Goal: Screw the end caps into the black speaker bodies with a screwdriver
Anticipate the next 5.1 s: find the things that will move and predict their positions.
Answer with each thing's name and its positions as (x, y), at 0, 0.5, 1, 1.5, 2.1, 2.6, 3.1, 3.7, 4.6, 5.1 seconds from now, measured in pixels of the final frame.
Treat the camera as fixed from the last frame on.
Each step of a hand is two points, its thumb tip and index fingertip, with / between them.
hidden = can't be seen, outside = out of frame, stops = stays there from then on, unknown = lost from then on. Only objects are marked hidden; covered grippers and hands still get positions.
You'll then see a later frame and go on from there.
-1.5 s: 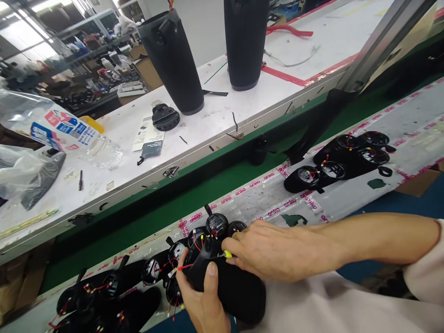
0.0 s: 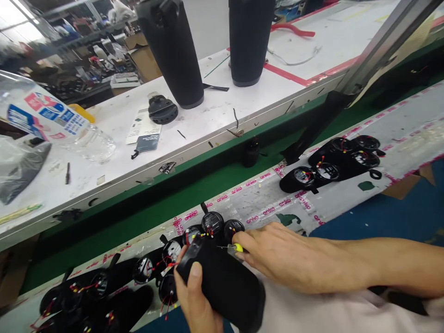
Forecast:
black cylindrical speaker body: (223, 282) (232, 288) (233, 286) (233, 284) (233, 285) (235, 284) (233, 279) hidden (234, 282) (234, 281)
yellow and black hand tool: (239, 248) (230, 246) (236, 242) (237, 240) (238, 239) (238, 243) (231, 224) (234, 239) (229, 237) (230, 237)
left hand: (191, 257)/(183, 251) (199, 255)/(187, 240) unknown
right hand: (247, 259)/(251, 260) (233, 253)/(237, 252) (236, 239)/(240, 236) (242, 233)/(243, 235) (240, 234)/(244, 234) (239, 237)/(242, 234) (228, 238)/(233, 230) (232, 242)/(236, 231) (226, 249)/(230, 237) (230, 247)/(235, 236)

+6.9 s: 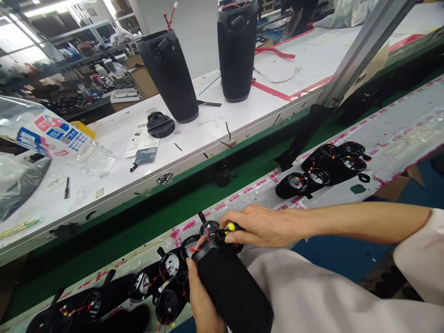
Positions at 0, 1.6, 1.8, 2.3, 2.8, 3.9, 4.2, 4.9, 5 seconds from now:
black cylindrical speaker body: (230, 284) (226, 286) (224, 285) (222, 291) (191, 299) (211, 262) (229, 237) (229, 214) (229, 215)
black cylindrical speaker body: (222, 173) (222, 173) (222, 173) (222, 173) (222, 173) (222, 173) (222, 173) (209, 171) (201, 176)
yellow and black hand tool: (234, 227) (228, 251) (227, 253) (235, 257) (252, 233) (245, 247) (258, 225) (221, 177) (202, 183)
left hand: (202, 248)/(203, 239) (202, 268)/(183, 258) (203, 263)/(184, 257) (207, 267)/(178, 261) (185, 294)/(168, 263) (166, 272)/(177, 245) (209, 237)/(189, 224) (231, 222)/(223, 206) (232, 221)/(223, 205)
right hand: (226, 240)/(223, 231) (226, 262)/(231, 253) (228, 259)/(231, 254) (238, 261)/(244, 264) (242, 250)/(255, 248) (237, 287)/(224, 238) (252, 250)/(238, 218) (217, 185)/(214, 176) (201, 190)/(198, 182)

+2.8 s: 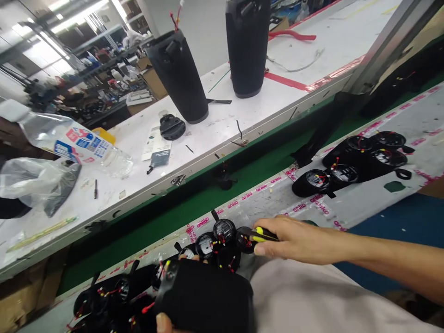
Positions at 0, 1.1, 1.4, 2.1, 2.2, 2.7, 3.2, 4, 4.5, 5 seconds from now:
black cylindrical speaker body: (205, 296) (223, 261) (241, 238) (241, 213) (241, 214) (238, 217) stops
black cylindrical speaker body: (223, 177) (223, 177) (223, 177) (220, 173) (212, 178) (212, 181) (226, 270) (239, 290) (243, 289) (238, 283)
yellow and black hand tool: (265, 235) (257, 248) (271, 226) (232, 175) (213, 181) (224, 187) (241, 216) (245, 244) (246, 251) (248, 231)
left hand: (199, 290)/(183, 259) (181, 268)/(190, 242) (221, 237)/(201, 222) (242, 220)/(235, 204) (244, 219)/(235, 204) (215, 215)/(209, 210) (204, 242)/(211, 230) (221, 262)/(217, 241) (227, 263)/(212, 245) (215, 264)/(217, 242)
right hand: (255, 252)/(268, 250) (250, 287)/(235, 238) (265, 251)/(250, 218) (228, 183)/(225, 174) (212, 188)/(209, 180) (224, 191)/(222, 189) (236, 243)/(227, 227) (242, 252)/(250, 243) (243, 255)/(250, 244) (235, 248)/(231, 225)

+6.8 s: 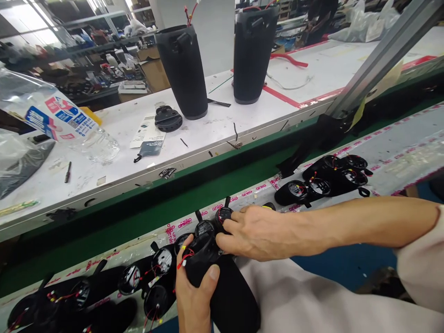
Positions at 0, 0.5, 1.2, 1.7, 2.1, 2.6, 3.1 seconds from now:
black cylindrical speaker body: (225, 285) (225, 288) (227, 285) (223, 286) (218, 292) (216, 292) (209, 289)
yellow and black hand tool: (232, 251) (244, 237) (226, 248) (226, 249) (222, 257) (221, 262) (223, 266)
left hand: (210, 258)/(190, 239) (212, 255)/(188, 241) (210, 255)/(191, 237) (204, 259)/(188, 238) (199, 261)/(185, 247) (202, 259)/(172, 254) (184, 264)/(180, 256)
right hand: (230, 242)/(232, 243) (236, 240)/(234, 243) (222, 248)/(225, 241) (226, 258)/(231, 252) (222, 262)/(226, 256) (233, 262)/(230, 266) (215, 266)/(221, 262)

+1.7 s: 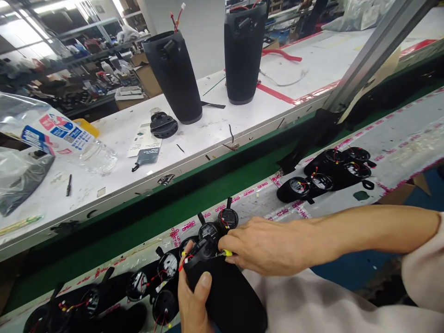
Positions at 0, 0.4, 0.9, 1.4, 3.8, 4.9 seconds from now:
black cylindrical speaker body: (228, 290) (223, 296) (222, 297) (215, 293) (218, 310) (221, 306)
yellow and black hand tool: (228, 253) (225, 261) (224, 266) (227, 271) (224, 264) (222, 259)
left hand: (207, 265)/(191, 243) (202, 268)/(188, 253) (206, 265)/(176, 260) (188, 270)/(185, 262) (186, 279)/(183, 255) (202, 268)/(191, 254)
right hand: (228, 263)/(234, 257) (226, 267)/(229, 260) (237, 266)/(234, 270) (219, 271)/(225, 266) (227, 271)/(214, 264) (231, 243)/(230, 250)

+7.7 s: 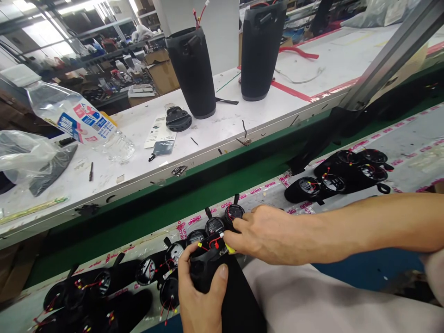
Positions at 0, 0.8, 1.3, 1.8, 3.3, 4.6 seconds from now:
yellow and black hand tool: (231, 249) (234, 247) (231, 248) (232, 249) (233, 250) (240, 243)
left hand: (217, 258)/(197, 245) (218, 256)/(199, 245) (218, 257)/(198, 248) (217, 257)/(198, 250) (212, 256)/(198, 255) (224, 256)/(207, 233)
right hand: (241, 243)/(237, 241) (248, 238)/(241, 241) (249, 237)/(239, 241) (243, 239)/(239, 240) (244, 236)/(241, 239) (240, 242)/(244, 234)

